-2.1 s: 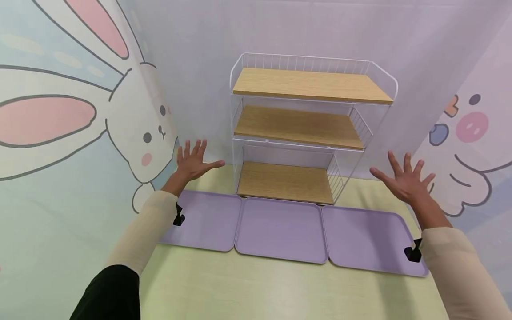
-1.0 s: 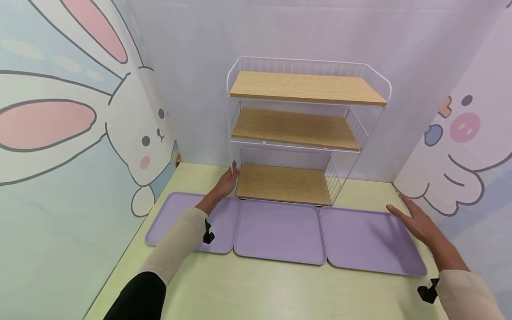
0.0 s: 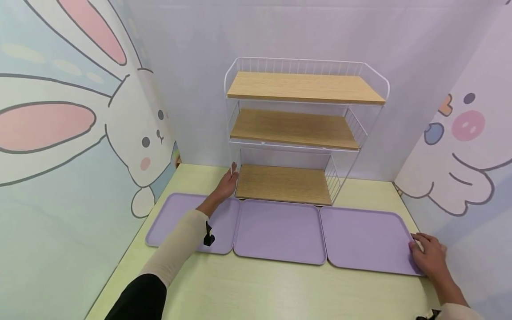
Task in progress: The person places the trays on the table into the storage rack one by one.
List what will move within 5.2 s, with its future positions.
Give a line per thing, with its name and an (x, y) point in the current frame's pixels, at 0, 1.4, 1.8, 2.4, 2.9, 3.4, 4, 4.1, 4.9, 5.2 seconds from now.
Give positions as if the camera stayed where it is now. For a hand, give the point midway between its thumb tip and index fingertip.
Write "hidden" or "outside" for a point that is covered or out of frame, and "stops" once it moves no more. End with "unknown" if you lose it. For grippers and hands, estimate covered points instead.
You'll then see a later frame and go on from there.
purple plastic tray: (369, 240) (373, 242) (369, 238) (346, 231) (320, 225) (298, 221) (284, 200) (285, 196) (283, 182) (283, 181)
right hand: (419, 241) (425, 238) (414, 238) (389, 232) (362, 224) (337, 221) (320, 200) (321, 196) (316, 183) (316, 185)

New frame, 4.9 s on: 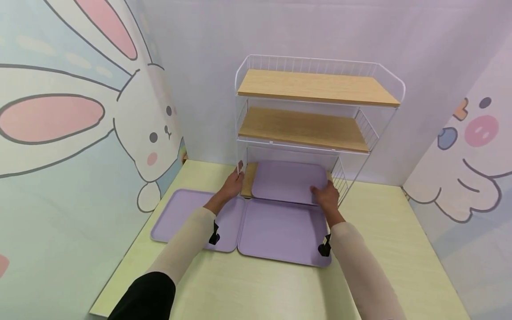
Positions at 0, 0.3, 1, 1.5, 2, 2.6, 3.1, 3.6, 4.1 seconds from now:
right hand: (323, 185) (323, 187) (326, 188) (327, 190) (333, 205) (329, 239) (333, 240) (328, 238) (332, 235)

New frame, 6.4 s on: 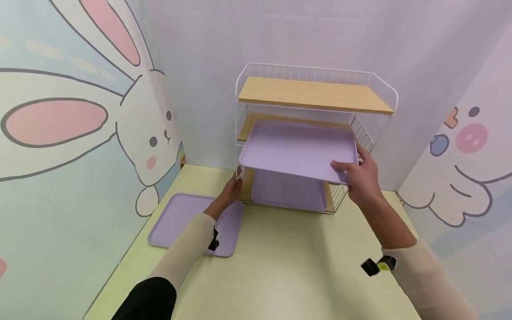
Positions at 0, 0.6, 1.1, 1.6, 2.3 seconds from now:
purple plastic tray: (299, 149) (297, 130) (294, 129) (296, 129) hidden
right hand: (345, 153) (340, 132) (338, 137) (336, 145) unknown

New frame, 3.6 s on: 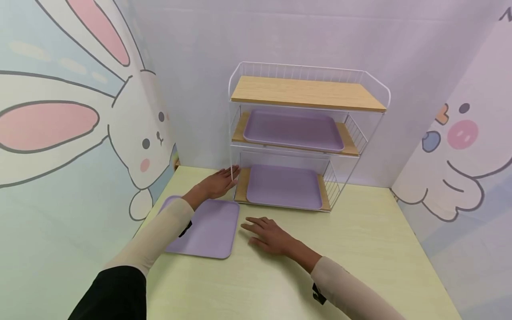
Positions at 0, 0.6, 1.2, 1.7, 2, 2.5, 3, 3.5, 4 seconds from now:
purple plastic tray: (198, 227) (202, 228) (229, 233) (265, 236) (280, 237) (281, 237) (282, 240) (283, 241) (286, 240)
right hand: (246, 236) (240, 236) (272, 245) (309, 246) (322, 248) (324, 238) stops

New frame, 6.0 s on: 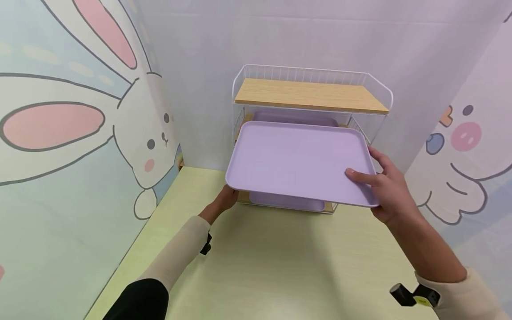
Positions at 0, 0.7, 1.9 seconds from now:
purple plastic tray: (302, 160) (310, 116) (306, 93)
right hand: (360, 157) (369, 114) (361, 97)

